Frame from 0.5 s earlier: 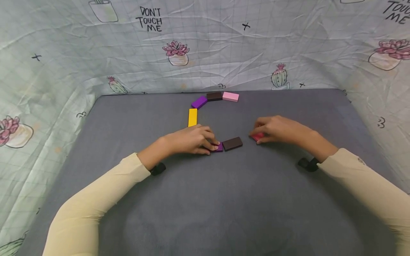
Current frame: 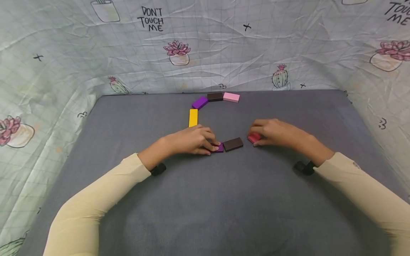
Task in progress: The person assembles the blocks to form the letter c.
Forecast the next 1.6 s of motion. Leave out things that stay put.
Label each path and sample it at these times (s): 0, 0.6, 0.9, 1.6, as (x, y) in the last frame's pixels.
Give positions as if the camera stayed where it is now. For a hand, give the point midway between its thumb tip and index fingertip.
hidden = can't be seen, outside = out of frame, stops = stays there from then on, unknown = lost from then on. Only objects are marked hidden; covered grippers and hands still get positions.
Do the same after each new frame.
right hand: (251, 141) (244, 141) stops

